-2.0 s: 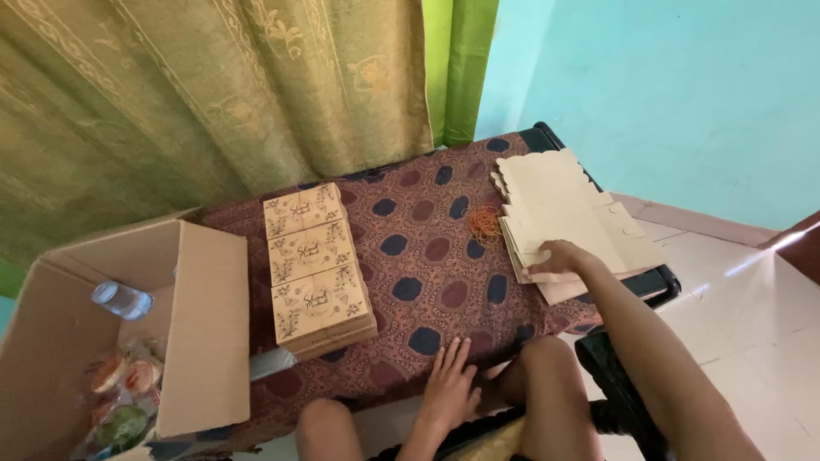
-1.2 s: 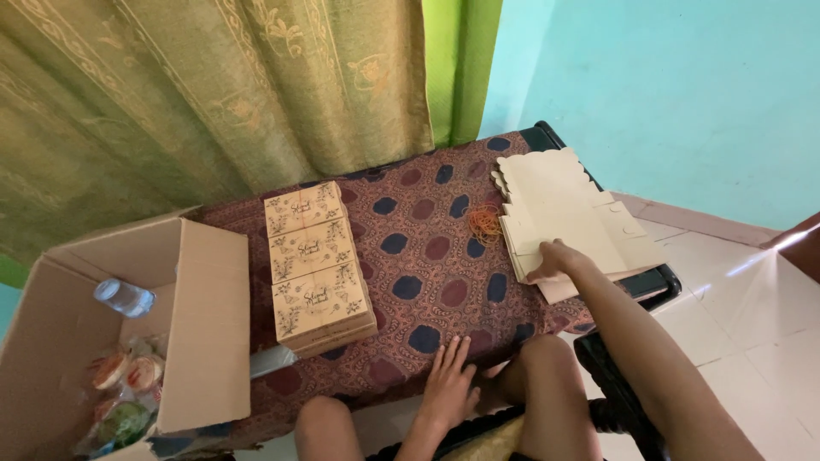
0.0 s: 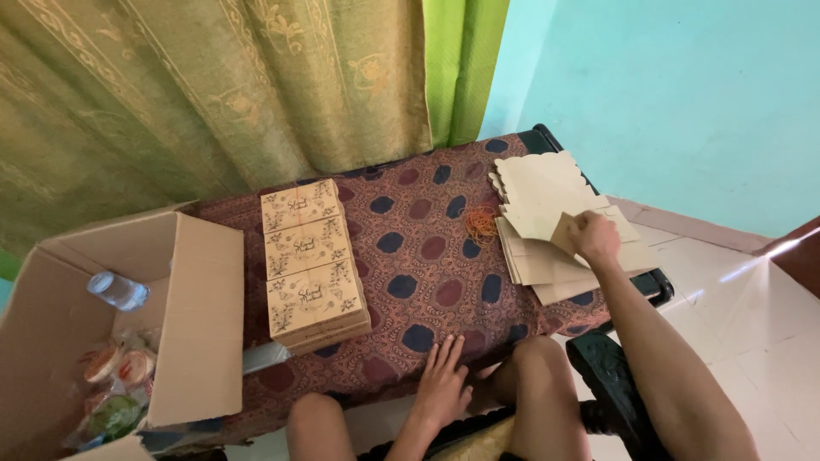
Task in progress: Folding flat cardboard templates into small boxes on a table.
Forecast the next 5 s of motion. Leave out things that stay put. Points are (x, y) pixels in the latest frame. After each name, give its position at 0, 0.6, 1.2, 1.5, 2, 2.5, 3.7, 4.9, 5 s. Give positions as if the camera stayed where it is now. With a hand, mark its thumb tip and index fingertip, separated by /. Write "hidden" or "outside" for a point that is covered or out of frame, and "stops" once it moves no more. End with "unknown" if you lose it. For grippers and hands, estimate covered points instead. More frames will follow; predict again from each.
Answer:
scalloped cardboard box template: (561, 209) (598, 146) (447, 258) (433, 280) stops
left hand: (472, 388)/(462, 379) (474, 388)/(465, 377) (394, 329)/(396, 318) (384, 327)/(391, 323) (387, 355)/(390, 349) (437, 357)/(425, 322) (452, 355)/(450, 323) (462, 367)/(449, 324) (461, 369)/(446, 325)
right hand: (573, 223)/(575, 226) (632, 151)/(636, 149) (408, 287)/(394, 286) (380, 363)/(368, 342) (477, 345)/(455, 315) (493, 340)/(459, 322) (471, 298)/(461, 285) (457, 332)/(455, 326) (453, 333)/(455, 327)

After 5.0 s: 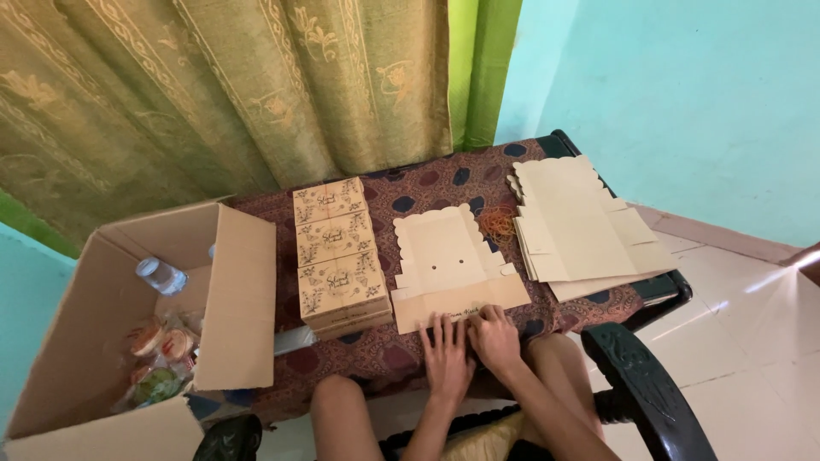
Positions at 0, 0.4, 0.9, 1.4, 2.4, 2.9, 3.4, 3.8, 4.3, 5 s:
scalloped cardboard box template: (451, 269) (451, 267) (452, 268) (451, 268) (453, 267) (453, 265) (453, 267) (454, 268) (452, 269) (459, 284)
left hand: (476, 360)/(462, 317) (456, 359)/(437, 322) (448, 361)/(409, 328) (445, 357)/(409, 327) (446, 361)/(408, 328) (446, 362)/(409, 329) (434, 338)/(412, 324) (416, 332)/(412, 322) (416, 333)/(409, 323) (455, 348)/(450, 322)
right hand: (470, 324)/(472, 319) (472, 325)/(471, 316) (473, 325)/(472, 316) (438, 346)/(428, 316) (489, 329)/(491, 306) (502, 317)/(521, 306) (503, 310)/(524, 296) (520, 296)/(528, 292) (493, 325)/(488, 293) (498, 326)/(491, 319)

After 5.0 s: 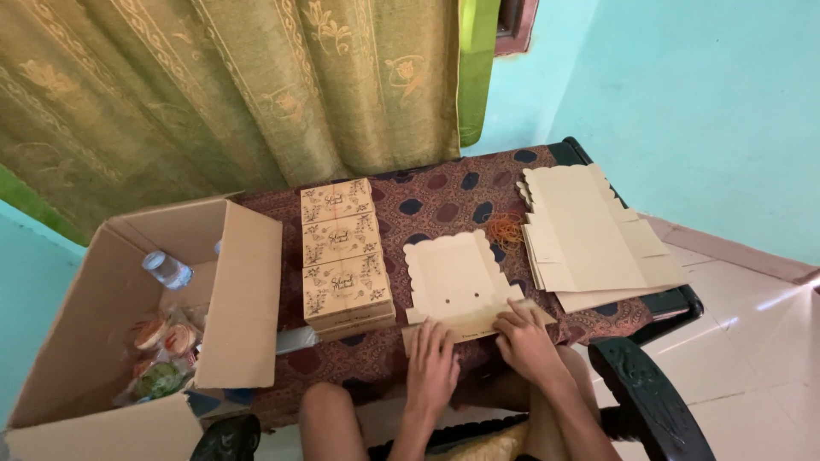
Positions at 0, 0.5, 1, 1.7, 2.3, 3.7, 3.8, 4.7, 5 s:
left hand: (457, 356)/(453, 330) (472, 365)/(475, 332) (479, 371)/(467, 329) (475, 371)/(454, 330) (453, 371)/(427, 326) (458, 364)/(437, 328) stops
right hand: (501, 336)/(494, 328) (483, 299)/(488, 296) (474, 284)/(469, 276) (471, 304)/(470, 297) (438, 331)/(472, 303) (482, 318)/(508, 297) (491, 319)/(512, 300) (483, 308)/(479, 280) (460, 309)/(449, 278)

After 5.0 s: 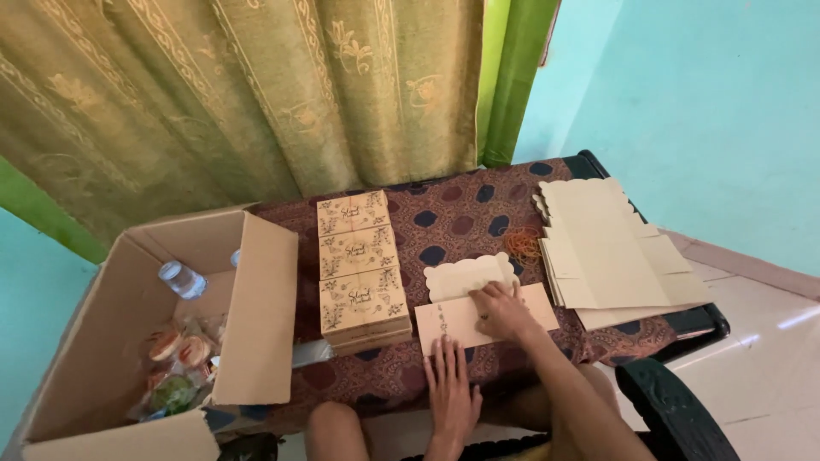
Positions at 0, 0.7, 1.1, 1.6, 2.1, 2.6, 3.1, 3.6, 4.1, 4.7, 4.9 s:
left hand: (479, 387)/(457, 341) (494, 384)/(495, 367) (482, 389)/(484, 348) (441, 382)/(453, 365) (439, 373)/(432, 349) (492, 372)/(481, 357) (477, 262)/(465, 245) (475, 267)/(460, 252) (463, 270)/(442, 255) (461, 275)/(430, 259) (461, 279)/(430, 259)
right hand: (480, 325)/(469, 292) (499, 335)/(493, 331) (496, 347)/(491, 345) (469, 266)/(458, 249) (459, 256)/(458, 237) (458, 262)/(457, 245) (467, 271)/(460, 252) (466, 268)/(464, 249) (469, 264)/(481, 245) (477, 255)/(495, 242) (463, 263)/(460, 247)

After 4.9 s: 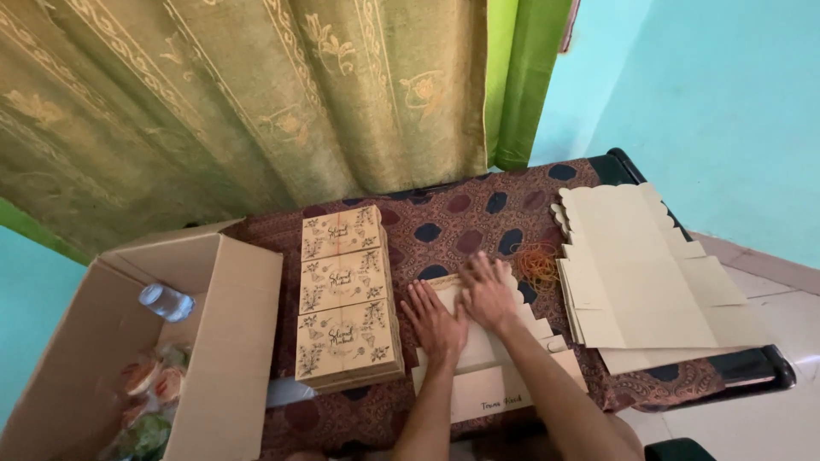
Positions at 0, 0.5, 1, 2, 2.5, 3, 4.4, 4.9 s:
scalloped cardboard box template: (484, 343) (481, 337) (478, 338) (482, 374) (482, 373) (484, 371) (485, 363) (484, 363)
left hand: (459, 306)/(423, 283) (455, 300)/(424, 282) (480, 332)/(474, 318) (491, 447)/(494, 404) (496, 448)/(492, 407) (466, 421)/(467, 392) (465, 347)/(454, 321) (467, 352)/(450, 319)
right hand: (460, 289)/(458, 269) (459, 276)/(460, 267) (462, 276)/(461, 269) (485, 342)/(473, 337) (475, 368)/(468, 355) (466, 374)/(465, 351) (458, 380)/(465, 346) (448, 344)/(449, 325)

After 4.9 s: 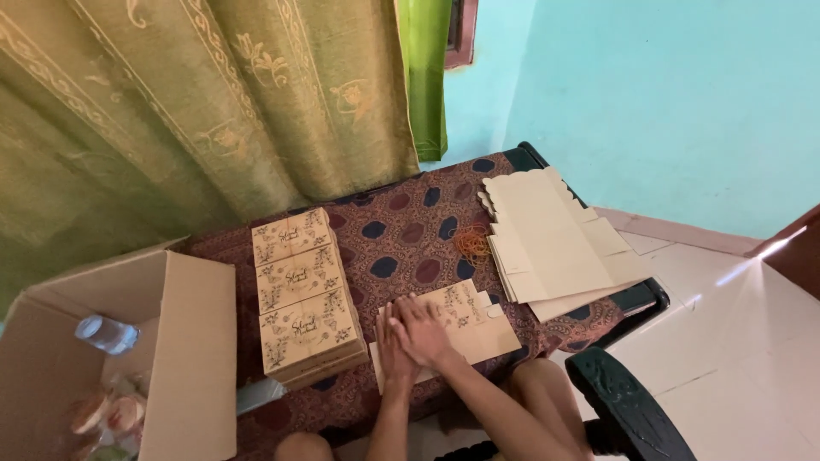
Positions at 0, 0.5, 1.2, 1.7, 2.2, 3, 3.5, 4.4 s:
scalloped cardboard box template: (442, 332) (443, 331) (443, 336) (442, 331) (443, 330) (434, 317) stops
left hand: (426, 327)/(407, 299) (424, 326)/(407, 299) (416, 324)/(405, 304) (426, 355)/(424, 362) (443, 368)/(436, 354) (454, 379)/(433, 348) (449, 386)/(433, 365) (426, 327)/(406, 305)
right hand: (409, 319)/(408, 304) (393, 319)/(402, 298) (446, 307)/(451, 287) (440, 333)/(430, 315) (444, 299)/(430, 288) (437, 296)/(425, 281) (452, 344)/(439, 329) (437, 332)/(442, 329)

